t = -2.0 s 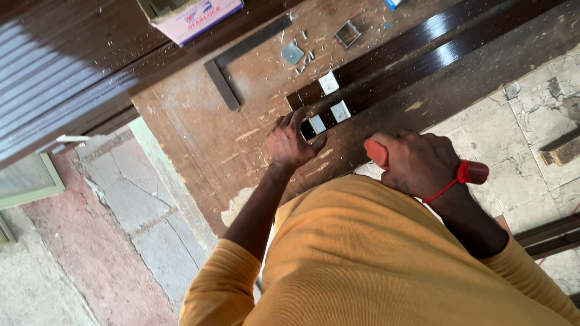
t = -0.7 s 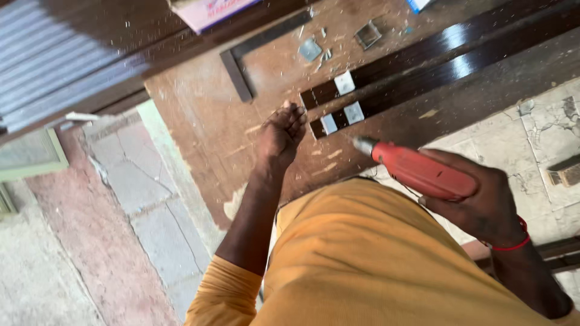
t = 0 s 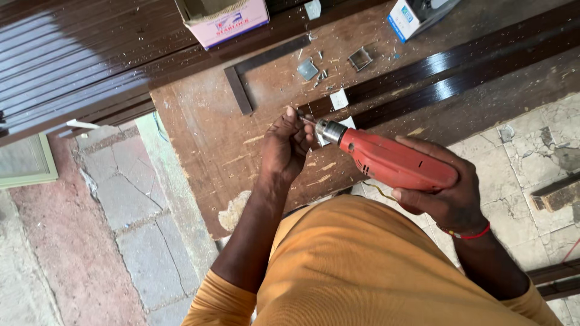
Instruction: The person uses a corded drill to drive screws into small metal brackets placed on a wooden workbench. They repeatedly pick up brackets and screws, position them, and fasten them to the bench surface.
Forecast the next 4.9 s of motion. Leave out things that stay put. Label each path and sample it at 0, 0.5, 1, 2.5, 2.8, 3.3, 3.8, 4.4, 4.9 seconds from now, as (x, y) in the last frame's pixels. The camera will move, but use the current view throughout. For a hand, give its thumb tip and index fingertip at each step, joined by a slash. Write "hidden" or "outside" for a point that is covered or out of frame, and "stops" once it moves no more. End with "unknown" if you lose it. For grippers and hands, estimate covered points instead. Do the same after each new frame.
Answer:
red corded drill: (391, 161) (414, 154) (426, 159) (385, 151) (376, 147) (360, 133) (357, 137) (351, 126) (394, 171)
small metal screw: (297, 112) (320, 88) (338, 95) (329, 133) (330, 135) hidden hidden hidden (325, 133)
left hand: (288, 109)/(299, 117) (311, 132)/(299, 121) (332, 148)/(320, 122) (330, 148)/(325, 129) (330, 150)/(326, 131) (332, 153)/(328, 132) (336, 156)/(331, 133) (334, 149)/(326, 130) (318, 156)/(306, 129)
right hand: (399, 192)/(404, 143) (413, 189)/(431, 143) (425, 191)/(443, 145) (393, 178)/(390, 131) (386, 172)/(377, 129) (382, 150)/(354, 120) (387, 157)/(346, 123) (377, 143)/(344, 117) (404, 195)/(395, 154)

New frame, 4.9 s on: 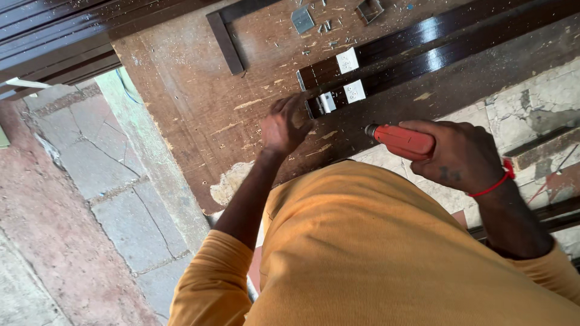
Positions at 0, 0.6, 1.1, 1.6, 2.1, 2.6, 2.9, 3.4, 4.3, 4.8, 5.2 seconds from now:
red corded drill: (402, 141) (386, 149) (391, 153) (408, 157) (382, 150) (393, 160) (395, 158) (411, 153) (380, 144) (362, 141) (367, 144)
small metal screw: hidden hidden hidden hidden hidden (306, 100) (307, 96) (331, 94) (329, 108) hidden hidden
left hand: (315, 122)/(302, 92) (316, 120)/(303, 92) (309, 118)/(306, 92) (305, 43)/(290, 27) (260, 74)/(263, 68) (285, 96)/(295, 103) (301, 93)/(312, 99) (317, 118)/(305, 102) (321, 123)/(310, 95) (327, 126)/(317, 103) (327, 129)/(317, 105)
right hand: (412, 167)/(405, 123) (388, 175)/(398, 133) (388, 180)/(401, 138) (405, 183)/(417, 141) (380, 176)/(395, 136) (391, 187)/(405, 144) (392, 189)/(407, 143) (406, 183)/(421, 137) (390, 167)/(384, 124) (375, 177)/(354, 113) (378, 168)/(358, 119)

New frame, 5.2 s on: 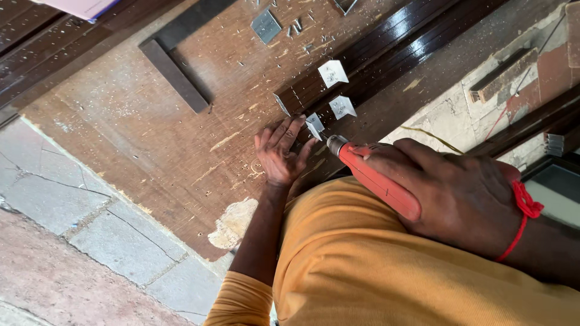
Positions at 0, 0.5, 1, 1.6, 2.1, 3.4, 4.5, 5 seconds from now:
red corded drill: (379, 181) (372, 180) (370, 175) (407, 167) (391, 157) (418, 184) (421, 173) (403, 159)
small metal screw: hidden hidden hidden hidden hidden (285, 137) (330, 133) (331, 131)
left hand: (316, 138)/(300, 116) (318, 139)/(302, 117) (316, 137)/(301, 117) (293, 132)/(285, 112) (275, 7)/outside (268, 139)/(279, 140) (300, 137)/(278, 115) (302, 134)/(285, 109)
right hand: (394, 205)/(364, 155) (396, 196)/(352, 148) (390, 199)/(355, 145) (419, 192)/(404, 144) (400, 177)/(389, 138) (427, 213)/(423, 163) (423, 203)/(429, 150) (415, 188)/(405, 136)

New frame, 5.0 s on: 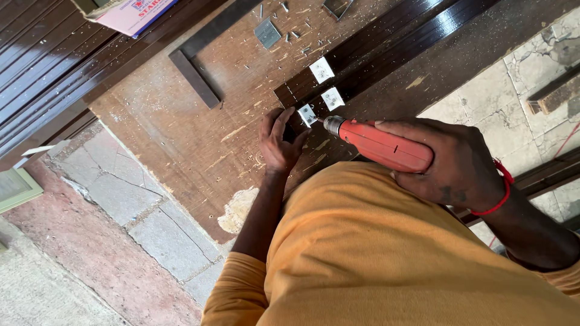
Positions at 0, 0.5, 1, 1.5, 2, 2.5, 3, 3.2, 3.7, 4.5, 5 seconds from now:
red corded drill: (383, 146) (374, 144) (358, 150) (353, 153) (353, 137) (361, 141) (346, 137) (348, 142) (377, 140) (371, 143) (367, 144)
left hand: (309, 133)/(291, 109) (314, 131)/(294, 110) (315, 134)/(296, 112) (317, 138)/(302, 117) (318, 147)/(307, 121) (317, 147)/(308, 121) (316, 136)/(301, 114) (312, 132)/(295, 109) (280, 49)/(277, 46) (263, 40)/(261, 36) (281, 36)/(265, 23)
right hand: (397, 175)/(383, 122) (389, 170)/(370, 122) (378, 176)/(346, 129) (378, 171)/(337, 134) (377, 158)/(337, 141) (392, 157)/(343, 135) (377, 155)/(330, 117) (375, 168)/(340, 121) (389, 163)/(375, 123) (375, 171)/(365, 124) (370, 177)/(362, 124)

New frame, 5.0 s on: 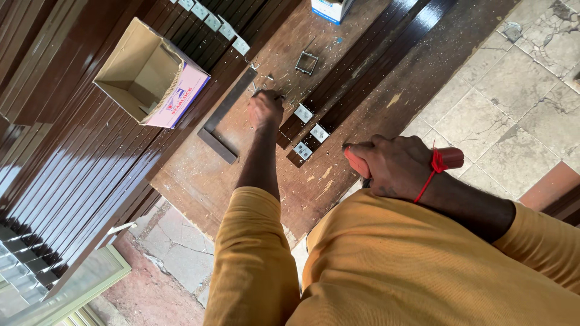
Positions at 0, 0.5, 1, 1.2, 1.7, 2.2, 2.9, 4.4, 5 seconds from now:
red corded drill: (358, 161) (368, 156) (383, 157) (370, 163) (379, 163) (394, 125) (391, 128) stops
small metal angle bracket: (261, 99) (261, 99) (261, 99) (261, 99) (261, 99) (261, 99) (290, 131) (294, 124) (289, 117)
small metal screw: hidden (259, 120) (268, 146) (270, 146) (284, 151) (294, 93) (292, 100) (293, 105) (294, 107)
left hand: (281, 98)/(266, 92) (257, 123)/(259, 118) (260, 150)/(266, 149) (260, 148)/(268, 147) (275, 148)/(282, 148) (271, 101)/(262, 91) (284, 135)/(283, 129) (307, 134)/(287, 116) (304, 127)/(282, 112)
right hand: (369, 190)/(349, 146) (384, 173)/(363, 142) (396, 186)/(381, 138) (386, 190)/(370, 143) (393, 189)/(379, 143) (398, 156)/(400, 106) (397, 157)/(397, 110) stops

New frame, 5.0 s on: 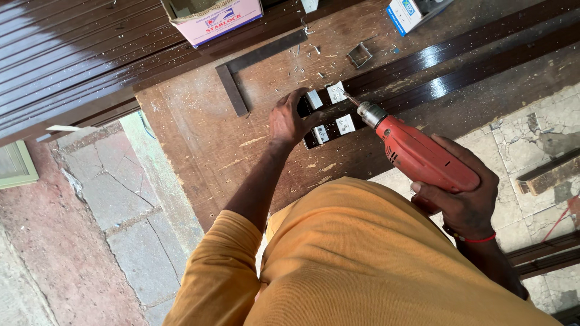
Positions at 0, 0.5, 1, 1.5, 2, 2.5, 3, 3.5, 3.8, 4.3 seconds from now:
red corded drill: (424, 155) (421, 150) (412, 139) (378, 119) (368, 117) (364, 115) (347, 89) (332, 84) (328, 85) (327, 78)
small metal screw: (342, 90) (333, 90) (328, 95) (313, 97) (311, 100) (310, 98) hidden hidden hidden hidden
right hand: (417, 185)/(436, 140) (416, 180)/(433, 133) (407, 168)/(421, 120) (383, 147)/(381, 98) (376, 144)/(371, 96) (373, 139)/(365, 94) (363, 116)/(343, 77) (358, 97)/(325, 73) (361, 92)/(322, 77) (355, 91)/(321, 71)

